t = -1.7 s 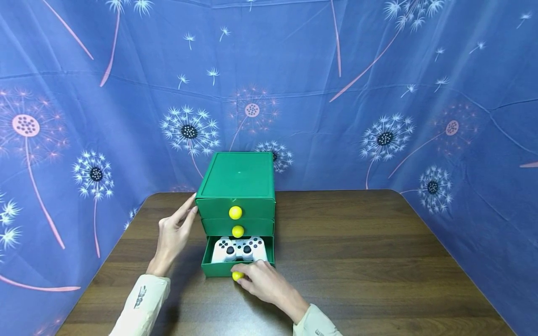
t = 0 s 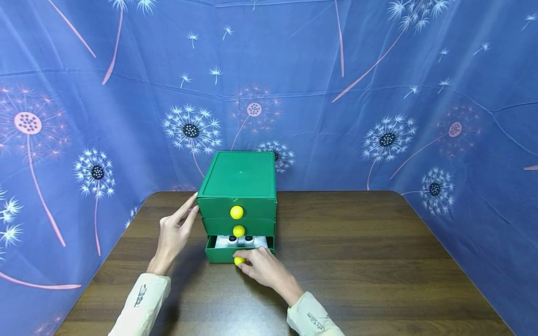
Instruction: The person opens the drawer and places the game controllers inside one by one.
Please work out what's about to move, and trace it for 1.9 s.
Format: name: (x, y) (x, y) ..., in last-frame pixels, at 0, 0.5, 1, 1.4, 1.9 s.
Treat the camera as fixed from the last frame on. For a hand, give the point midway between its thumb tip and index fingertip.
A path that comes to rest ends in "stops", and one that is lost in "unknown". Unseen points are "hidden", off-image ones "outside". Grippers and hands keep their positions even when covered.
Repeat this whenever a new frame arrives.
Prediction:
green drawer with yellow knob: (236, 254) (236, 250) (236, 247) stops
right hand: (240, 265) (241, 261) (240, 257) (240, 255) (240, 252)

